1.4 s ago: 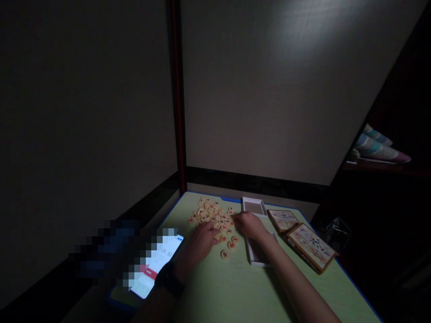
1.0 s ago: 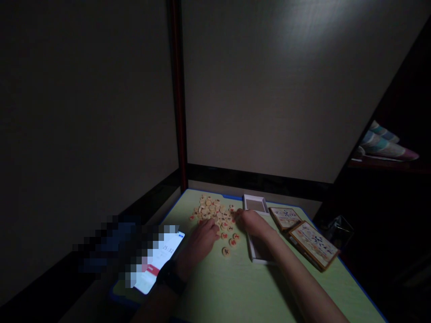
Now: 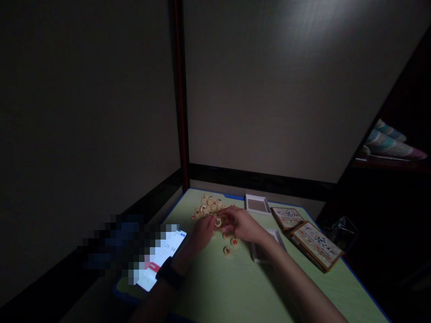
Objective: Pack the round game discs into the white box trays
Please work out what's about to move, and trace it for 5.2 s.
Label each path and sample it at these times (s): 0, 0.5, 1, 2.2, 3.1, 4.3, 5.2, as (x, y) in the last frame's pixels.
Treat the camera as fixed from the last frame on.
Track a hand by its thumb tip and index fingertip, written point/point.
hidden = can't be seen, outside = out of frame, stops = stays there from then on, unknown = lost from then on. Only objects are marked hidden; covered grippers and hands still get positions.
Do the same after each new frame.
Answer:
round wooden disc with red character: (218, 223) hidden hidden (217, 243) (214, 235) stops
left hand: (213, 217)/(217, 226) (205, 226)/(205, 227) (204, 240)/(209, 235) (216, 252)/(217, 243) (211, 238)/(215, 235) (205, 227)/(211, 223) (204, 230)/(209, 230)
right hand: (223, 229)/(219, 219) (223, 241)/(217, 240) (222, 241)/(220, 241) (234, 237)/(223, 233) (225, 234)/(220, 235) (220, 225)/(213, 223) (219, 222)/(216, 224)

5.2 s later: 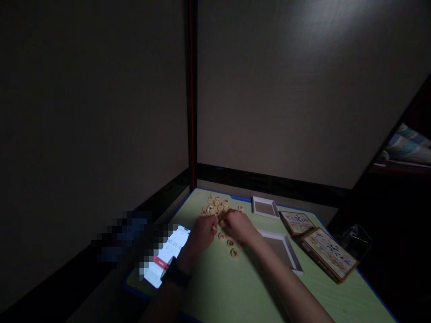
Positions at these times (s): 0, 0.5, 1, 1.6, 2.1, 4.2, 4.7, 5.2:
round wooden disc with red character: (223, 218) (231, 221) (219, 248) stops
round wooden disc with red character: hidden hidden hidden hidden hidden (232, 213) (230, 225) (230, 225)
left hand: (211, 230)/(216, 230) (213, 233)/(217, 233) (215, 230)/(219, 235) (211, 230)/(218, 230) (210, 228)/(216, 232) (223, 232)/(232, 231) (221, 231)/(227, 233) (219, 235)/(231, 231)
right hand: (226, 223)/(223, 225) (237, 224)/(228, 223) (226, 251)/(215, 250) (230, 223)/(228, 225) (229, 224)/(226, 226) (232, 215)/(236, 223) (236, 227)/(232, 229) (237, 226)/(232, 230)

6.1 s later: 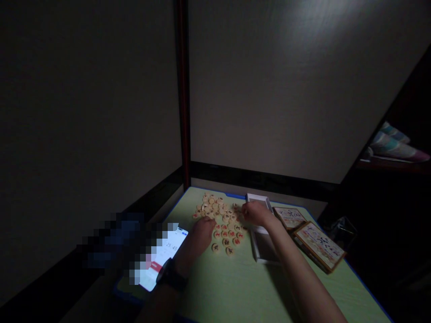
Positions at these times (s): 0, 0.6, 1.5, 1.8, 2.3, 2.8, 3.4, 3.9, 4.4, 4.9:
round wooden disc with red character: hidden (229, 213) (229, 225) (230, 226) hidden hidden (231, 229) stops
left hand: (211, 225)/(217, 229) (211, 225)/(217, 227) (209, 227)/(216, 227) (209, 227)/(216, 227) (206, 223)/(213, 223) (203, 220)/(211, 220) (216, 217)/(219, 212) (212, 220)/(212, 220) stops
right hand: (247, 216)/(242, 217) (237, 219)/(233, 222) (237, 225)/(228, 227) (238, 225)/(229, 231) (227, 220)/(223, 221) (227, 217)/(221, 215) (219, 210)/(218, 208) (249, 217)/(244, 215) (235, 215)/(234, 214) (236, 217)/(232, 216)

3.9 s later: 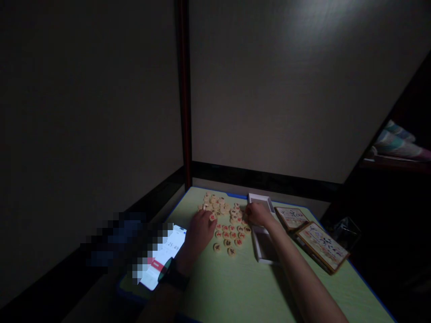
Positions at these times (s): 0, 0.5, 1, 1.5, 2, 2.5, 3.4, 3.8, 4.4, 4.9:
round wooden disc with red character: hidden hidden hidden (230, 212) (227, 210) (228, 218) (230, 221) (232, 224) stops
round wooden disc with red character: hidden hidden hidden hidden hidden hidden hidden hidden (226, 207) (225, 218)
right hand: (250, 217)/(245, 215) (236, 215)/(235, 214) (237, 217)/(233, 216) (233, 223)/(232, 222) (223, 210)/(224, 214) (231, 222)/(227, 222) (236, 222)/(228, 225) (238, 214)/(234, 216) (231, 212)/(226, 210) (230, 220)/(224, 222)

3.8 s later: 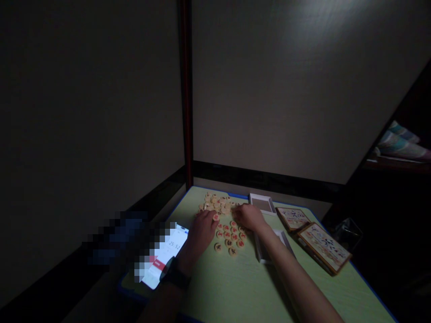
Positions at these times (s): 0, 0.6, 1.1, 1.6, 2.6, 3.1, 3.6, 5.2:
round wooden disc with red character: hidden (228, 207) (227, 218) (227, 223) (227, 223) (227, 223) (227, 223) hidden
left hand: (215, 221)/(218, 216) (215, 221)/(218, 216) (215, 221)/(218, 215) (215, 221)/(218, 216) (215, 221)/(218, 217) (215, 221)/(219, 216) (219, 220)/(222, 214) (205, 214)/(207, 213)
right hand: (239, 214)/(236, 216) (232, 212)/(227, 210) (231, 220)/(226, 222) (236, 213)/(233, 217) (241, 216)/(238, 215) (242, 217)/(237, 219) (245, 211)/(241, 215) (234, 212)/(229, 206)

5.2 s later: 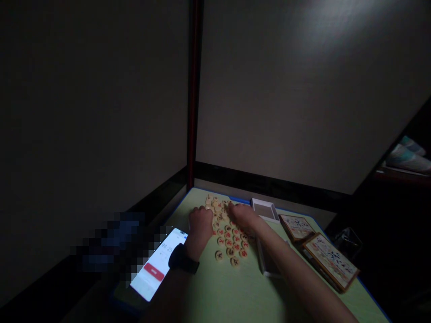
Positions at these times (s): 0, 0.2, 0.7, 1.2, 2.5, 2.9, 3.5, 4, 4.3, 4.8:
round wooden disc with red character: hidden hidden hidden hidden (222, 208) (235, 213) (220, 203) (221, 205) (226, 206) hidden
left hand: (205, 219)/(207, 218) (205, 216)/(209, 217) (243, 229)/(241, 230) (271, 290)/(268, 290) (263, 257)/(259, 259) (233, 216)/(235, 208) (218, 206)/(222, 201) (219, 205)/(223, 204) (222, 211)/(226, 202) (207, 214)/(210, 215)
right hand: (235, 217)/(229, 210) (240, 216)/(233, 212) (240, 217)/(235, 220) (231, 218)/(230, 218) (227, 216)/(221, 214) (233, 213)/(232, 210) (228, 218)/(228, 217) (230, 219)/(226, 223) (225, 209)/(222, 207) (236, 215)/(230, 214)

